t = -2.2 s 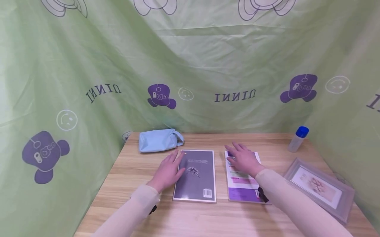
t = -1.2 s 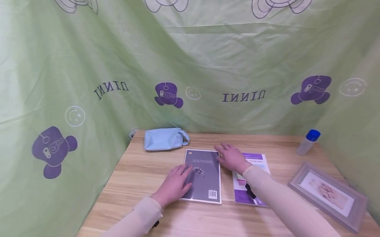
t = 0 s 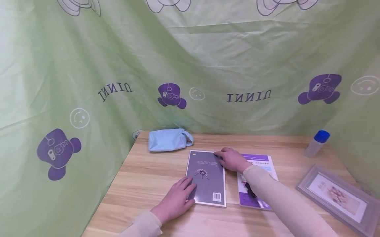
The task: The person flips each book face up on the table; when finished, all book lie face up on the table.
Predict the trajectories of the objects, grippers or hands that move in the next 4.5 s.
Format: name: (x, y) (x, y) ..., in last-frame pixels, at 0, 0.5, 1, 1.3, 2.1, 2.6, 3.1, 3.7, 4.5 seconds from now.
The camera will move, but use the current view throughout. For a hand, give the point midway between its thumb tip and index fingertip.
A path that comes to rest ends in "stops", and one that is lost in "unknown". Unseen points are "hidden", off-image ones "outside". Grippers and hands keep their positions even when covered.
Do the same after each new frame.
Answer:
BK book with gray back cover: (205, 178) (205, 178) (205, 178) (206, 178) (205, 178) (205, 177) (205, 177) (205, 176) (204, 170)
left hand: (195, 193) (196, 196) (197, 196) (197, 197) (197, 196) (197, 195) (195, 195) (194, 195) (187, 185)
right hand: (217, 158) (217, 158) (220, 158) (220, 157) (219, 158) (222, 158) (224, 157) (225, 156) (224, 154)

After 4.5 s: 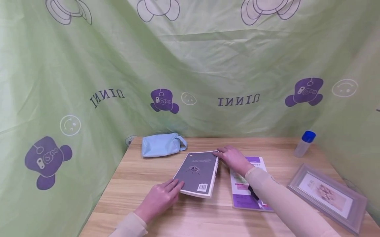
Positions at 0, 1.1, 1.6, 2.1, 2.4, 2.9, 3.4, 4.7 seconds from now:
BK book with gray back cover: (197, 173) (193, 163) (193, 162) (191, 159) stops
left hand: (181, 189) (170, 176) (168, 174) (165, 172) stops
right hand: (216, 156) (217, 150) (217, 149) (216, 146) (215, 145) stops

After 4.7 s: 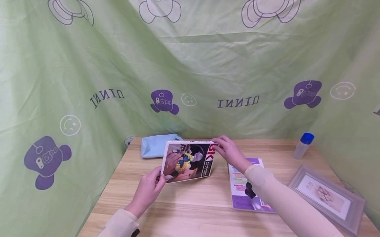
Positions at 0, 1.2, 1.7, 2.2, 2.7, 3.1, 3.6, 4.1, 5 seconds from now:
BK book with gray back cover: (188, 161) (189, 164) (189, 166) (190, 168) (189, 171) (191, 172) (191, 173) (190, 174) (191, 177)
left hand: (164, 174) (167, 177) (168, 178) (168, 179) (169, 187) (171, 191) (171, 193) (171, 194) (172, 197)
right hand: (212, 145) (210, 144) (209, 145) (208, 145) (205, 146) (204, 147) (204, 148) (204, 150) (202, 158)

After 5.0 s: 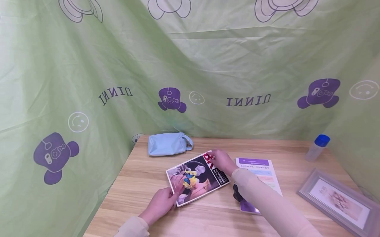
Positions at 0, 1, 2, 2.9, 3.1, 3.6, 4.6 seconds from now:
left hand: (178, 197) (177, 198) (177, 194) (173, 177) (173, 177) (173, 179) (174, 185)
right hand: (209, 158) (208, 159) (209, 161) (216, 180) (216, 180) (215, 179) (216, 175)

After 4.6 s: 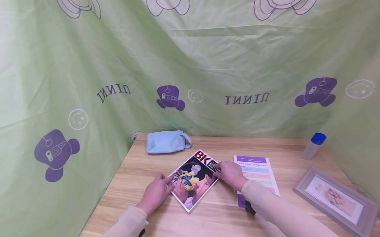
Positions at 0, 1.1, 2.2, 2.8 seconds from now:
left hand: (173, 183) (178, 190) (182, 195) unknown
right hand: (214, 172) (211, 164) (209, 160) unknown

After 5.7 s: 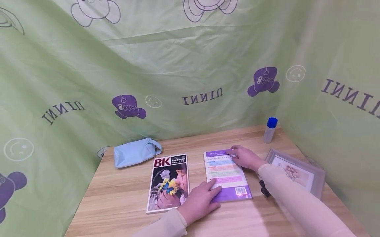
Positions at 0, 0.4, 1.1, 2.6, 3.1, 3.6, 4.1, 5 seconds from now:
purple and white book: (226, 174) (226, 175) (226, 174) (222, 173) (220, 172) (218, 170) (216, 168) (216, 164)
left hand: (222, 198) (223, 197) (222, 195) (217, 193) (214, 193) (209, 188) (205, 183) (199, 175)

